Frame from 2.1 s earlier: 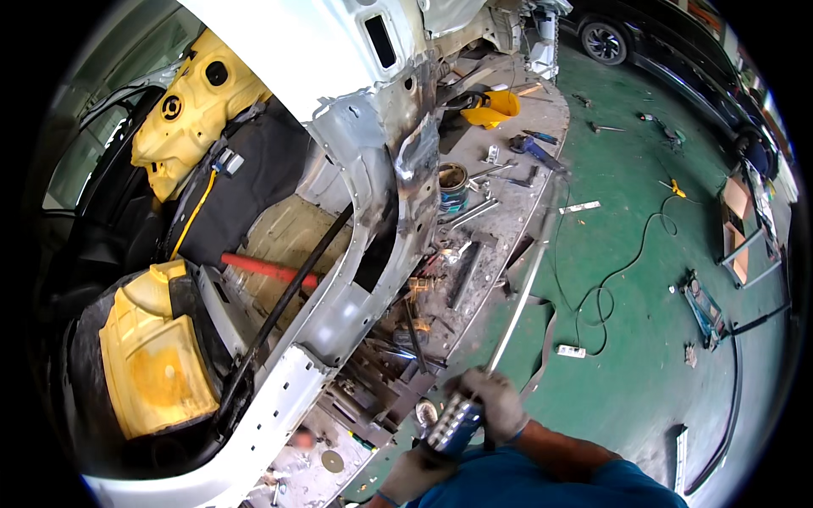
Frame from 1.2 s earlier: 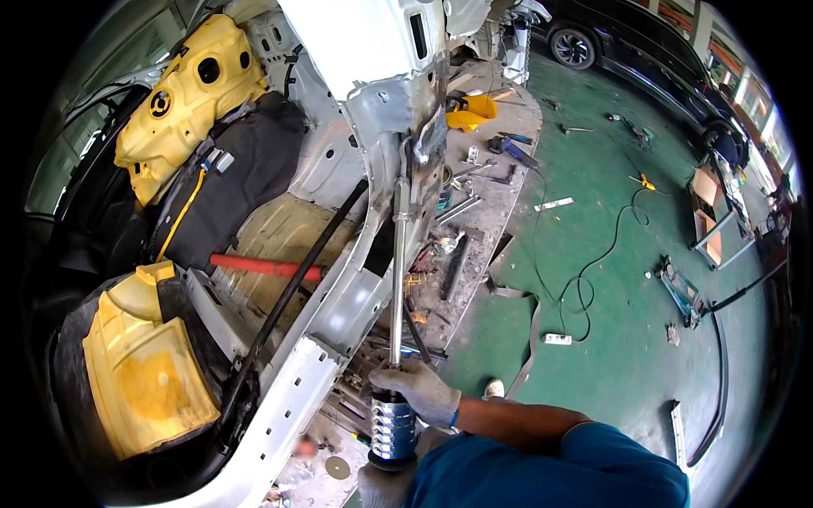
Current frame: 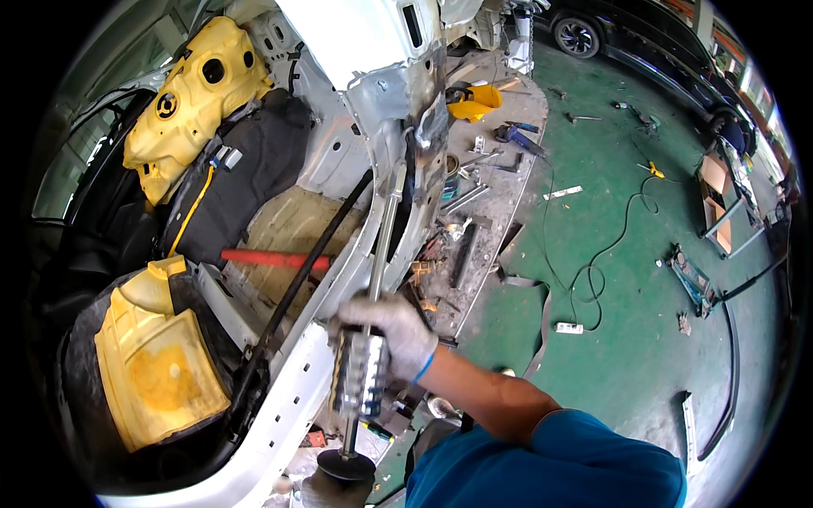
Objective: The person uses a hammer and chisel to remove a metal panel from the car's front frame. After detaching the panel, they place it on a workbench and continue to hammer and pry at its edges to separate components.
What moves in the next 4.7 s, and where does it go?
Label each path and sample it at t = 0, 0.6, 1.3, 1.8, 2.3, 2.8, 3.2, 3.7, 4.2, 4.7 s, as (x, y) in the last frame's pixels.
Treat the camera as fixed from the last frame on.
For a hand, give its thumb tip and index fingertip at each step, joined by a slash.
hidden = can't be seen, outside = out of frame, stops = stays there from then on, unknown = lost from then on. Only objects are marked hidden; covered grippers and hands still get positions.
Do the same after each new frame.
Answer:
steel slide hammer with ribbed chrome weight: (371, 311) (362, 327) (377, 336) (380, 336) (384, 336) (376, 337) (380, 352) (450, 371) (552, 323) (540, 295)
left hand: (371, 474)/(350, 456) (386, 459)/(365, 450) (391, 468)/(369, 463) (389, 470)/(373, 462) (391, 470)/(376, 462) (376, 469)/(370, 445) (392, 478)/(373, 465) (408, 469)/(402, 460) (449, 378)/(446, 360) (361, 275)/(341, 257)
right hand: (345, 303)/(341, 317) (325, 373)/(323, 382) (344, 357)/(343, 366) (347, 358)/(347, 362) (350, 357)/(347, 364) (338, 364)/(335, 370) (347, 382)/(348, 388) (429, 383)/(421, 390) (519, 341)/(520, 347) (517, 313)/(521, 323)

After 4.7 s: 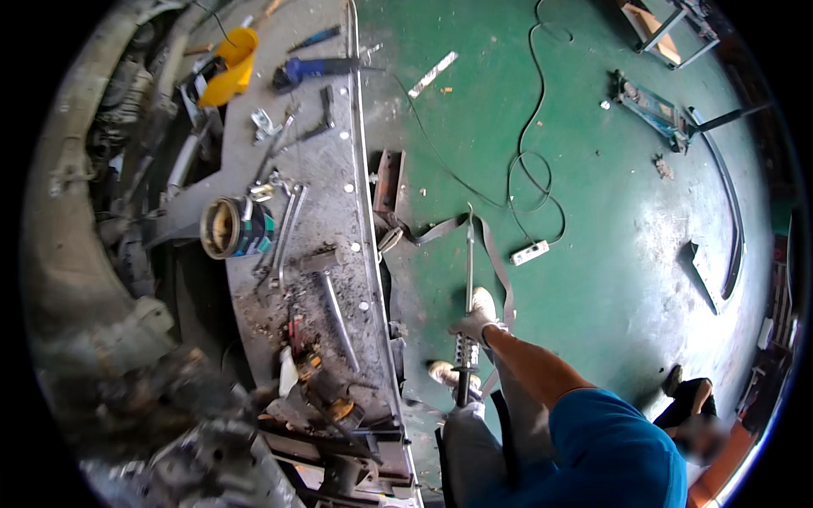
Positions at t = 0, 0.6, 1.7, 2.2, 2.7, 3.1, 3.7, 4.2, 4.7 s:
steel slide hammer with ribbed chrome weight: (469, 305) (420, 245) stops
hammer with steel handle: (349, 429) hidden (342, 421) (418, 389) (577, 354) (546, 351) (534, 332) (505, 304) (496, 368)
steel chisel with flat blade: (353, 435) (353, 435) (353, 435) (353, 435) (389, 410) (395, 410) (379, 497) (206, 506) (176, 487)
left hand: outside (260, 504)/(237, 501) outside (369, 464)/(359, 459) (367, 405)/(368, 406) (362, 401)/(370, 407) (415, 507)/(424, 503) outside outside/(193, 487)
right hand: (451, 328)/(465, 326) (439, 297)/(444, 300) (340, 429)/(324, 406) (431, 409)/(434, 394) (588, 375)/(592, 374) (574, 374)/(577, 367) (555, 345)/(560, 337) (538, 320)/(539, 314) (513, 391)/(519, 382)

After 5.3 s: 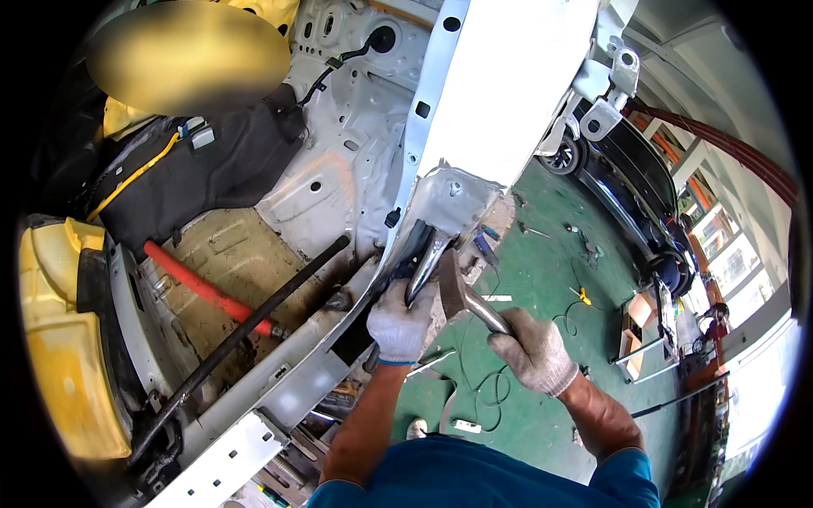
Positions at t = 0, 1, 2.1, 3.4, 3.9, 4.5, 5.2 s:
hammer with steel handle: (489, 316) (490, 357) (460, 293) (437, 312) (466, 289) (441, 350) (447, 343)
left hand: (430, 284)/(413, 288) (434, 269)/(420, 264) (432, 255)/(422, 248) (426, 259)/(412, 254) (430, 267)/(428, 254) (431, 261)/(425, 252) (424, 264)/(418, 257)
right hand: (492, 340)/(500, 322) (488, 376)/(492, 367) (469, 320)/(479, 303) (454, 337)/(461, 334) (475, 318)/(484, 311) (464, 363)/(475, 341) (470, 345)/(482, 327)

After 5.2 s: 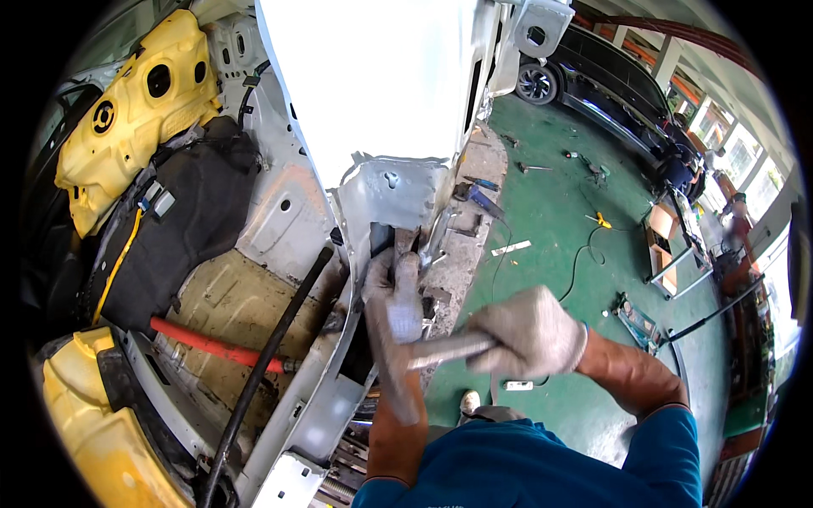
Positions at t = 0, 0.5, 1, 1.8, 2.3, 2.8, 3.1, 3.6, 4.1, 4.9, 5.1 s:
hammer with steel handle: (445, 349) (460, 308) (443, 281) (426, 298) (438, 310) (437, 277) (437, 479) (436, 274) (432, 330) (483, 303) (423, 310)
left hand: (407, 258)/(400, 250) (408, 253)/(397, 248) (404, 251)/(396, 241) (386, 244)/(386, 237) (411, 249)/(396, 237) (410, 242)/(395, 231) (410, 241)/(396, 236) (405, 241)/(390, 238) (403, 246)/(393, 243) (406, 255)/(391, 240) (410, 257)/(399, 243)
right hand: (470, 347)/(483, 319) (480, 331)/(490, 315) (465, 308)/(480, 292) (452, 340)/(462, 319) (463, 343)/(470, 318) (459, 307)/(469, 295) (453, 419)/(449, 380) (456, 337)/(465, 313) (464, 353)/(469, 329) (481, 326)/(477, 306) (455, 291)/(424, 276)

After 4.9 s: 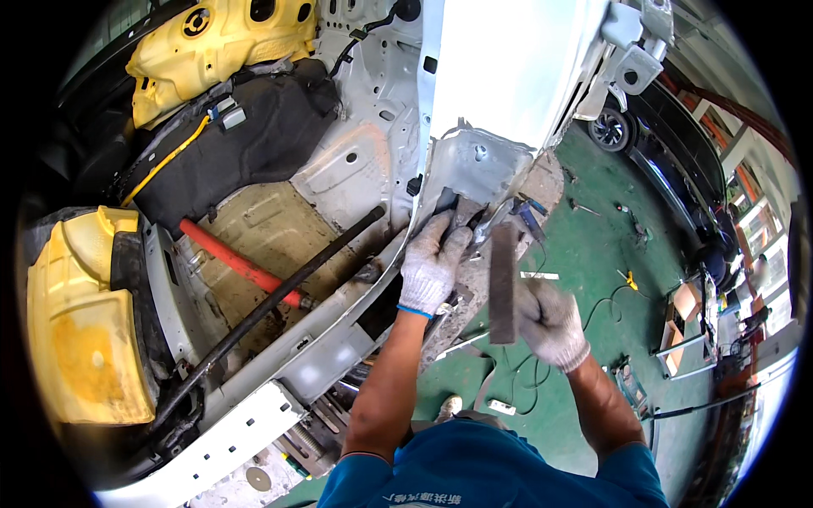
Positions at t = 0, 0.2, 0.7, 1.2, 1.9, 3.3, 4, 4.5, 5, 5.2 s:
hammer with steel handle: (518, 295) (467, 280) (436, 257) (582, 300) (569, 316) (492, 250) (489, 262) (511, 263) (500, 303) (509, 287)
steel chisel with flat blade: (461, 217) (461, 216) (452, 232) (444, 246) (460, 238) (445, 248) (441, 244) (451, 239) (455, 235) (459, 229)
left hand: (462, 232)/(451, 215) (464, 234)/(458, 220) (426, 262)/(425, 245) (430, 276)/(416, 268) (440, 259)/(429, 262) (461, 248)/(450, 248) (460, 250)/(444, 247) (450, 250)/(441, 251) (449, 246)/(443, 254) (449, 243)/(444, 254)
right hand: (509, 316)/(512, 296) (499, 273)/(479, 249) (472, 259)/(456, 242) (552, 317)/(553, 290) (541, 329)/(540, 311) (498, 286)/(513, 276) (495, 304)/(509, 291) (511, 317)/(520, 303) (512, 326)/(519, 309) (516, 317)/(525, 303)

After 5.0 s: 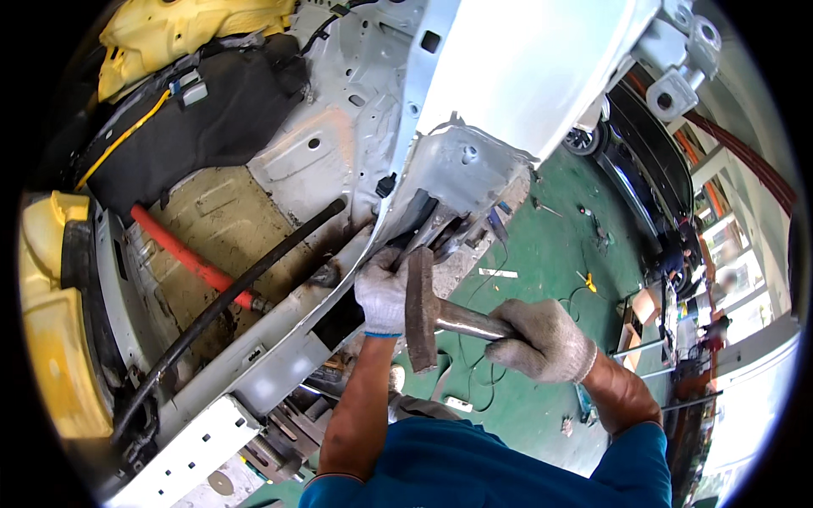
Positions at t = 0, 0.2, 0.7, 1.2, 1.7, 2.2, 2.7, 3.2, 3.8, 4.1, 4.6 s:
hammer with steel handle: (473, 324) (482, 305) (497, 281) (492, 281) (465, 274) (450, 298) (436, 410) (448, 324) (455, 282) (455, 280) (417, 356)
steel chisel with flat blade: (422, 239) (425, 232) (424, 239) (419, 232) (410, 241) (414, 224) (424, 236) (414, 225) (412, 228) (401, 244) (407, 233)
left hand: (415, 252)/(407, 258) (414, 247)/(407, 257) (424, 261)/(405, 251) (421, 251)/(396, 242) (413, 253)/(390, 244) (414, 247)/(390, 243) (393, 247)/(386, 244) (415, 248)/(390, 240) (417, 243)/(391, 242) (413, 239)/(387, 244) (420, 241)/(386, 243)
right hand: (486, 352)/(493, 329) (490, 339)/(497, 322) (504, 317)/(510, 305) (500, 316)/(506, 304) (481, 319)/(487, 303) (470, 347)/(475, 321) (481, 423)/(468, 376) (475, 366)/(476, 337) (469, 342)/(471, 316) (467, 333)/(474, 312) (463, 397)/(461, 354)

